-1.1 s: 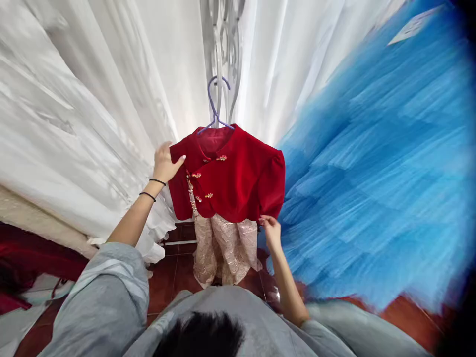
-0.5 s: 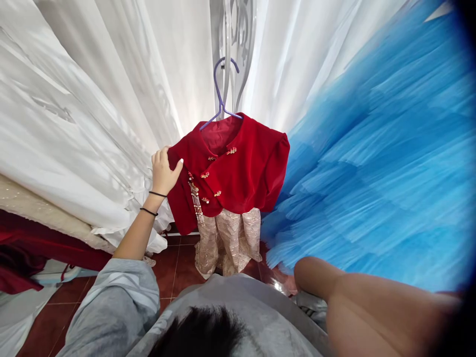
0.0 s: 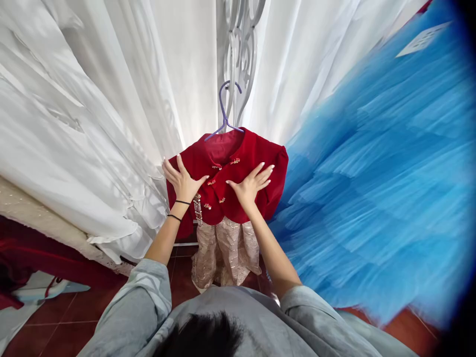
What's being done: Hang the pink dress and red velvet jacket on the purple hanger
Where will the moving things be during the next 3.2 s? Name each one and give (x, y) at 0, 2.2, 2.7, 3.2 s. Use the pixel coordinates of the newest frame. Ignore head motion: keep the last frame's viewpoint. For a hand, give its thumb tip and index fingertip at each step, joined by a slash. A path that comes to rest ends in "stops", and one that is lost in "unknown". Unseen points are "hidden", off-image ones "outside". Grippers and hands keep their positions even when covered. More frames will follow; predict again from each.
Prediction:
red velvet jacket: (225, 180) hidden hidden (226, 285)
pink brocade dress: (225, 251) (220, 213) (222, 213) (223, 215)
left hand: (206, 176)/(178, 157) (193, 212)/(193, 206) (197, 218)/(197, 214) (168, 184)/(173, 176)

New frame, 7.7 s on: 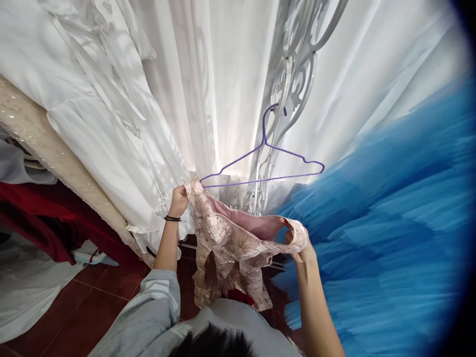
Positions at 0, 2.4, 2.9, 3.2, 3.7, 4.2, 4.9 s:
red velvet jacket: (239, 296) (239, 296) (240, 292) (240, 290) (240, 288) (237, 259) (234, 251)
pink brocade dress: (232, 248) (261, 224) stops
right hand: (285, 227)/(282, 222) (320, 209)/(323, 202) unknown

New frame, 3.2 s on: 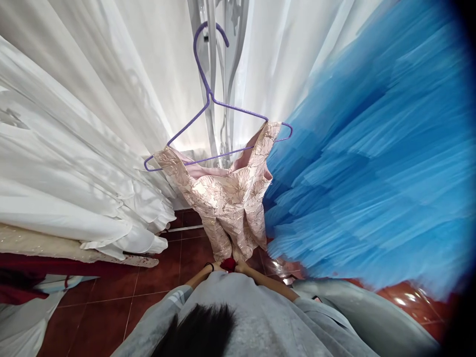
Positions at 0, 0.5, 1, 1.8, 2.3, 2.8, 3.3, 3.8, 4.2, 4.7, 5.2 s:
red velvet jacket: (230, 254) (230, 252) (221, 231) (214, 229) (216, 243) (191, 240) (172, 258) (165, 246) (139, 222) (151, 193) (191, 194)
pink brocade dress: (229, 203) (229, 203) (229, 203) (229, 203) (229, 203) (229, 203) (229, 203) (229, 203) (223, 213) (223, 208) (235, 209)

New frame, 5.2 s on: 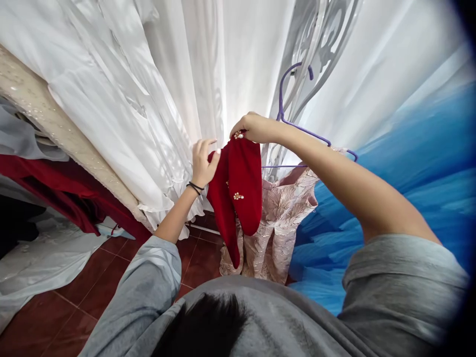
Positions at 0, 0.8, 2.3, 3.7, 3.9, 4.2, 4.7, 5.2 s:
red velvet jacket: (236, 190) (222, 186) (234, 188) (268, 193) (264, 189) (261, 185) (262, 181) (268, 188)
left hand: (223, 154)/(221, 149) (225, 142)/(226, 147) (227, 153)/(214, 159) (230, 158)/(224, 160) (229, 161)/(225, 155) (230, 164)/(226, 155) (248, 175)/(260, 168) (270, 171)/(268, 173)

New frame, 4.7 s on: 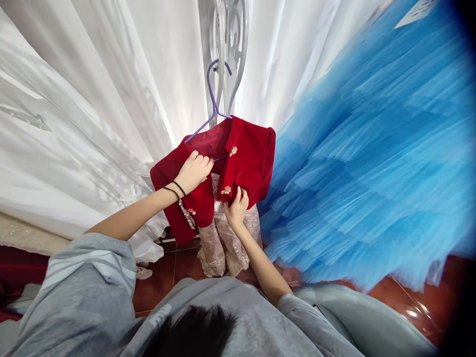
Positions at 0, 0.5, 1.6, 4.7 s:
red velvet jacket: (219, 174) (226, 178) (230, 177) (224, 176)
left hand: (205, 172)/(214, 162) (223, 163)/(221, 165) (206, 173)/(213, 168) (176, 151)/(175, 151)
right hand: (228, 202)/(237, 188) (224, 211)/(223, 199) (232, 219)/(233, 221) (256, 220)/(258, 221)

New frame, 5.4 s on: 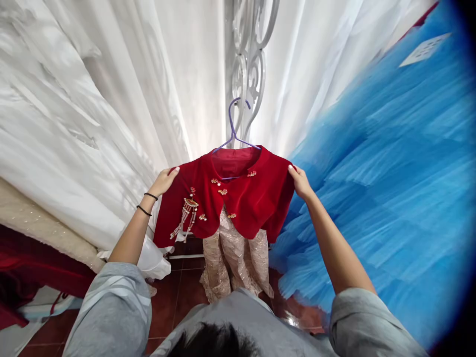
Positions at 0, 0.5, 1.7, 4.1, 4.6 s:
red velvet jacket: (227, 195) (236, 192) (234, 191) hidden hidden
pink brocade dress: (234, 258) (234, 258) (234, 258) (231, 229) (233, 227)
left hand: (180, 166)/(181, 175) (190, 192)/(187, 187) (182, 217)/(169, 209) (199, 224)/(202, 221) (186, 205)/(197, 204)
right hand: (290, 163)/(281, 166) (218, 186)/(221, 180) (252, 178)/(276, 152) unknown

